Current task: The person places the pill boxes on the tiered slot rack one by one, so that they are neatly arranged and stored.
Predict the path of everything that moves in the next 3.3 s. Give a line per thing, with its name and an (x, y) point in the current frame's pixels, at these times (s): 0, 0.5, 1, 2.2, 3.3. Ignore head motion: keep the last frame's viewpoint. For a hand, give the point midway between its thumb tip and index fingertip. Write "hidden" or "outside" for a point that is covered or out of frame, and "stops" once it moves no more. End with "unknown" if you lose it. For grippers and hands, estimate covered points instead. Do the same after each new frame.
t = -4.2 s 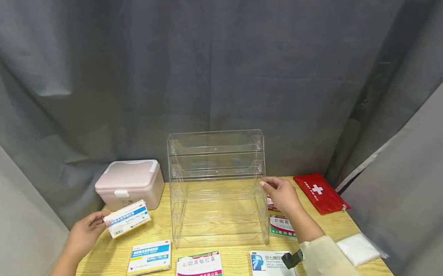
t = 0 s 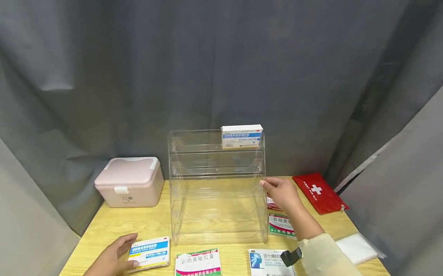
white, blue and yellow pill box: hidden (149, 253) (143, 250) (126, 201) (189, 123)

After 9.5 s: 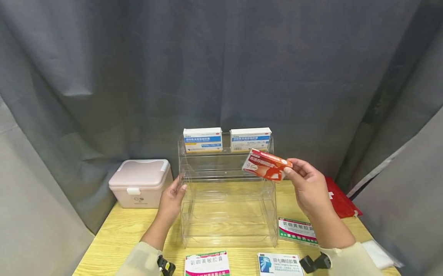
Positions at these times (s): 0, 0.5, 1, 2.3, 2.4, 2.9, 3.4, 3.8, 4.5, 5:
red and orange pill box: (267, 165) (224, 160) (207, 161) (201, 165) stops
white, pink and green pill box: (298, 232) (298, 232) (298, 232) (298, 232) (298, 232) (298, 232) (303, 232) (303, 229) (311, 181) (256, 150)
right hand: (289, 164) (246, 156) (227, 156) (229, 160) (235, 163) (305, 199) (314, 228) (316, 230) (327, 186) (280, 153)

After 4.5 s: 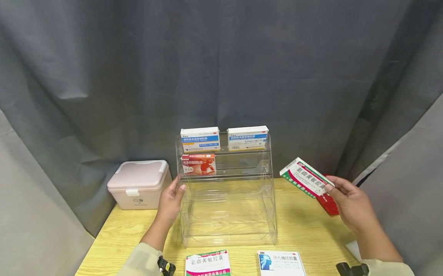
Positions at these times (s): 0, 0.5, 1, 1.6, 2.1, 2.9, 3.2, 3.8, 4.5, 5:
white, pink and green pill box: (307, 178) (252, 148) (242, 154) (240, 162) stops
white pill box with blue head picture: (282, 264) (282, 264) (282, 264) (282, 264) (282, 264) (282, 264) (282, 264) (280, 264) (254, 217) (215, 179)
right hand: (325, 182) (277, 150) (264, 150) (262, 155) (262, 155) (283, 212) (295, 245) (296, 262) (277, 210) (239, 175)

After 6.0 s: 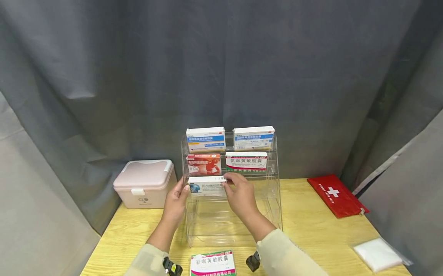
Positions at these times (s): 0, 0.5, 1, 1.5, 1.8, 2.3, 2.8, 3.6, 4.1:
white, pink and green pill box: (213, 264) (213, 264) (213, 264) (214, 266) (215, 267) (219, 270) (227, 268) (250, 176) (249, 183)
right hand: (229, 179) (236, 194) (238, 258) (231, 259) (232, 262) (239, 269) (249, 254) (275, 170) (272, 174)

